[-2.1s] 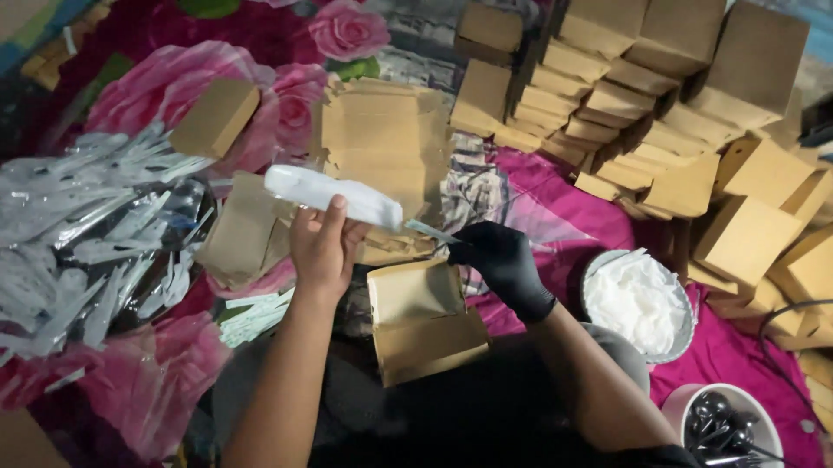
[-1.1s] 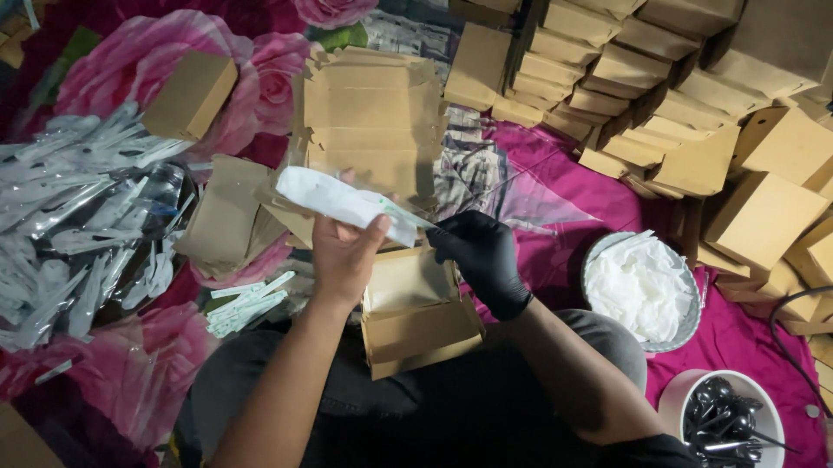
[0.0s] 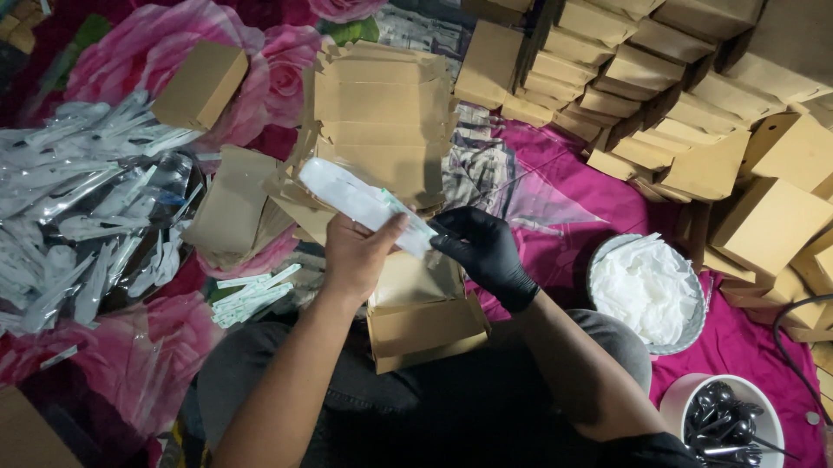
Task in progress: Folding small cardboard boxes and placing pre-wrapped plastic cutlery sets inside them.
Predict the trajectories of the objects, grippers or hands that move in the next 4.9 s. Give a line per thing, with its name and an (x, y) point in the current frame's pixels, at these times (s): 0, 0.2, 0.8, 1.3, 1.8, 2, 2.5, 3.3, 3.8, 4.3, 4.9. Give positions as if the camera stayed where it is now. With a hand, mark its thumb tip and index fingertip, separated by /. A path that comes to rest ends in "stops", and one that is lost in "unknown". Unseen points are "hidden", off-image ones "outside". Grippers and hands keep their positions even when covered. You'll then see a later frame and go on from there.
white napkin and cutlery set in clear sleeve: (367, 207) (375, 215) (385, 215) (367, 210) (350, 176) (333, 144) (336, 151) (312, 148) (274, 155) (268, 184) (294, 200)
toothpick in green-and-white wrapper: (405, 213) (406, 213) (400, 212) (386, 201) (364, 159) (348, 132) hidden hidden hidden (272, 164) (298, 181)
left hand: (411, 218)/(398, 212) (417, 227)/(408, 212) (436, 223)/(425, 240) (419, 222)/(419, 229) (380, 202)/(397, 170) (366, 173)/(389, 154) (351, 185)/(385, 195) (333, 181)/(369, 188) (314, 173)/(328, 149) (310, 168)/(309, 177) (343, 202)/(326, 175)
right hand: (430, 240)/(438, 220) (433, 241)/(443, 223) (440, 236)/(450, 215) (450, 230)/(450, 218) (259, 298)/(255, 300) (212, 325)/(187, 326) (185, 331)/(172, 334) (162, 337)/(165, 337) (304, 291)/(305, 284) (490, 238)/(488, 235) (470, 242)/(464, 240)

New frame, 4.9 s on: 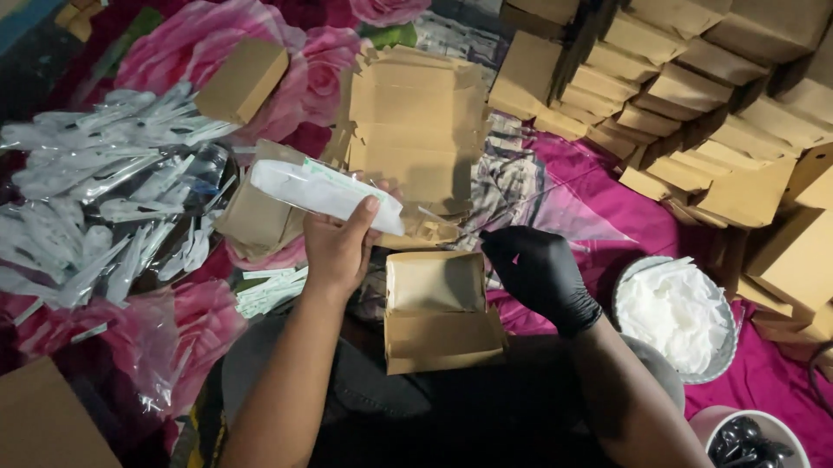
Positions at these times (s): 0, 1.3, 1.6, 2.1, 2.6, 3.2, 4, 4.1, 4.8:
white napkin and cutlery set in clear sleeve: (328, 195) (387, 221) (398, 226) (386, 217) (396, 214) (421, 248) (414, 228) (414, 228) (408, 224)
toothpick in green-and-white wrapper: (333, 177) (395, 207) (405, 213) (389, 202) (402, 201) hidden hidden hidden hidden
left hand: (373, 199)/(359, 173) (427, 229)/(421, 212) (432, 238)/(426, 223) (424, 227)/(415, 212) (407, 207)/(404, 201) (414, 233)/(409, 235) (403, 218)/(398, 222) (403, 217)/(399, 222) (390, 211)/(387, 215)
right hand: (492, 247)/(486, 244) (466, 247)/(477, 238) (467, 246)/(473, 237) (465, 244)/(466, 236) (465, 236)/(467, 226) (460, 268)/(459, 239) (470, 246)/(470, 229) (467, 244)/(469, 230) (483, 221)/(469, 213)

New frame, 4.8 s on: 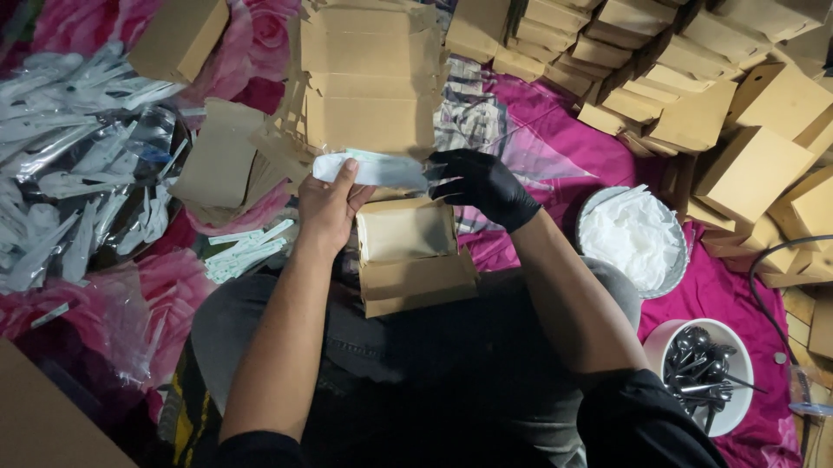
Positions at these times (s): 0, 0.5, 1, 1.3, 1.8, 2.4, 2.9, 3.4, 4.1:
white napkin and cutlery set in clear sleeve: (371, 170) (373, 169) (379, 169) (380, 167) (431, 185) (421, 225) (425, 242) (419, 241) (408, 234)
left hand: (351, 158)/(348, 164) (351, 161)/(350, 166) (356, 160)/(351, 161) (361, 161)/(353, 158) (405, 193)/(383, 145) (410, 189)/(408, 177) (405, 188)/(409, 169) (397, 187)/(405, 180) (411, 199)/(421, 185)
right hand: (448, 161)/(433, 155) (443, 169)/(441, 151) (437, 154)/(438, 146) (439, 168)/(446, 139) (454, 165)/(456, 135) (427, 184)/(426, 170) (434, 187)/(431, 173) (442, 178)/(430, 175) (434, 195)/(430, 183)

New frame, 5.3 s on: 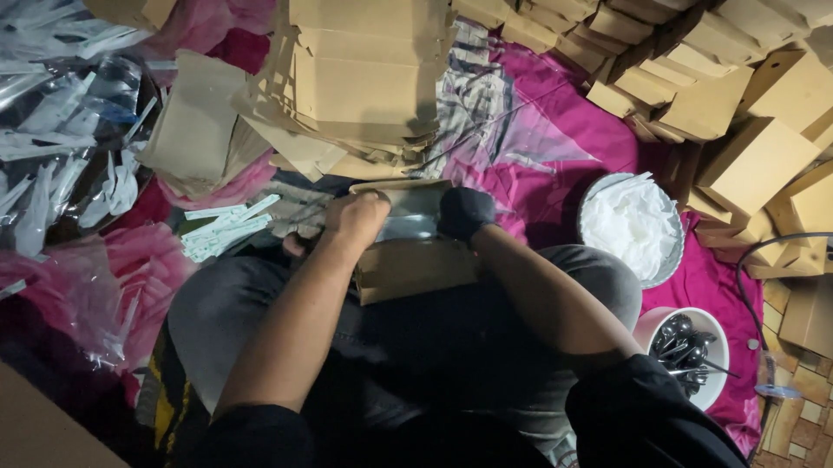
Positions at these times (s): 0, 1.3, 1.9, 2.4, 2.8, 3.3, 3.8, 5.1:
small folded cardboard box: (409, 242) (406, 241) (406, 236) (409, 212) (412, 212) (408, 211) (410, 213) (404, 228)
left hand: (377, 206)/(377, 204) (344, 257)/(359, 242) (360, 271)/(355, 261) (363, 200)/(355, 189) (363, 193)/(353, 181) (366, 194)/(357, 183) (360, 198)/(358, 186) (397, 194)/(397, 190)
right hand: (439, 221)/(446, 212) (486, 267)/(464, 233) (463, 266)/(459, 239) (460, 207)/(457, 182) (456, 195)/(452, 171) (449, 195)/(450, 177) (453, 196)/(451, 170) (440, 210)/(437, 175)

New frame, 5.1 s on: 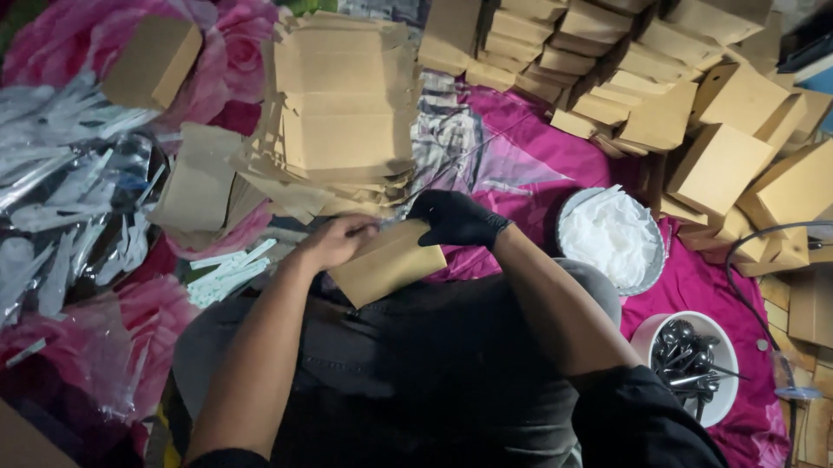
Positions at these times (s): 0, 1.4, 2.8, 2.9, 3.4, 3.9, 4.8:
small folded cardboard box: (388, 263) (394, 256) (454, 12) stops
flat cardboard box blank: (344, 99) (344, 99) (344, 99) (344, 99) (344, 116) (336, 122) (149, 9)
left hand: (377, 232)/(378, 228) (385, 242)/(378, 222) (336, 188)/(332, 154) (336, 195)/(336, 165) (336, 207)/(345, 200) (303, 200)/(307, 195) (103, 116)/(93, 106)
right hand: (419, 242)/(413, 210) (430, 232)/(423, 206) (464, 87)/(458, 86) (466, 95)/(464, 93) (580, 298)/(581, 272) (589, 372)/(587, 355) (575, 372)/(573, 357)

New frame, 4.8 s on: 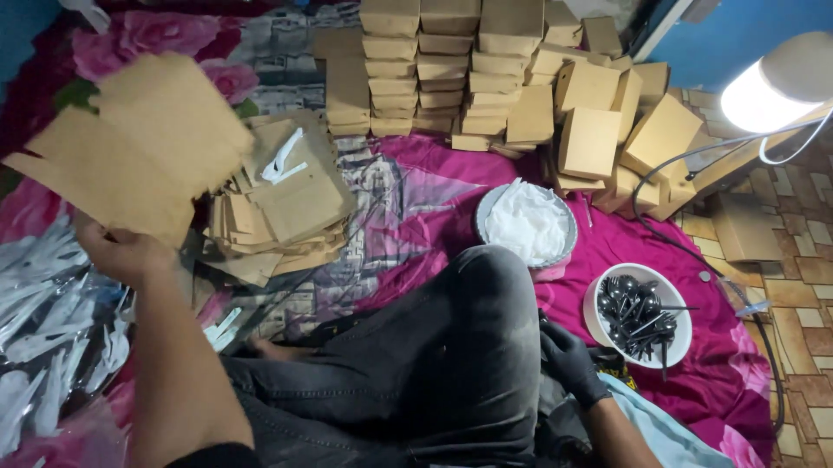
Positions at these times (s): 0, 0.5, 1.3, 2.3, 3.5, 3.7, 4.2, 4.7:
flat cardboard box blank: (137, 146) (305, 118) (488, 281) (497, 284) (458, 281) (449, 282) (489, 277) (465, 285)
left hand: (111, 220)/(104, 215) (315, 239)/(307, 209) (445, 366)/(444, 360) (449, 339)/(442, 337) (456, 361)/(439, 357) (461, 364)/(443, 362) (469, 366)/(463, 365) (455, 374)/(449, 362)
right hand: (541, 338)/(538, 327) (557, 332)/(583, 297) (526, 368)/(525, 365) (456, 467)/(449, 420) (491, 327)/(493, 275) (499, 301)/(511, 252) (486, 428)/(475, 354) (473, 380)/(464, 323)

